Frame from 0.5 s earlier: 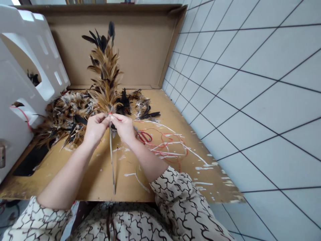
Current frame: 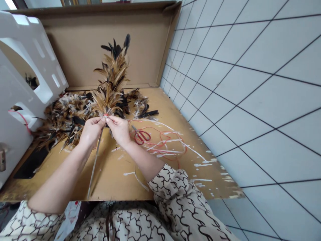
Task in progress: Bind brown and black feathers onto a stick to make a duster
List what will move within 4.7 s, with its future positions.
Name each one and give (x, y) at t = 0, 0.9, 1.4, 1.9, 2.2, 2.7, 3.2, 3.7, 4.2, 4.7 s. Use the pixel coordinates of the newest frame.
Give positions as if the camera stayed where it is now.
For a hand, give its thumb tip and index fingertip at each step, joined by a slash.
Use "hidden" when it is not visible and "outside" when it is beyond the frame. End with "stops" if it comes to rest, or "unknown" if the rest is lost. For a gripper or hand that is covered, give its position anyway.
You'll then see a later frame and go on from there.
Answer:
feather duster on a stick: (109, 102) (107, 105) (100, 111) (97, 110) (95, 109) stops
red string: (151, 134) (146, 130) (131, 125) (121, 121) (123, 125) stops
bunch of black feathers: (124, 102) (124, 102) (124, 102) (124, 102) (124, 102) (119, 105) (116, 103) (121, 101) (125, 100) (125, 100)
left hand: (111, 117)/(108, 123) (104, 120)/(102, 127) (101, 125)/(100, 125) (99, 123)/(97, 125) (98, 123)/(96, 124) (97, 124)/(95, 125) stops
right hand: (105, 118)/(100, 118) (106, 122)/(102, 121) (138, 121)/(137, 122) (132, 105)/(130, 100) (127, 109)/(128, 112) (126, 114)/(128, 115) (120, 113)/(123, 115) (128, 106)/(129, 106) (114, 106)/(115, 107) (117, 106)/(116, 107)

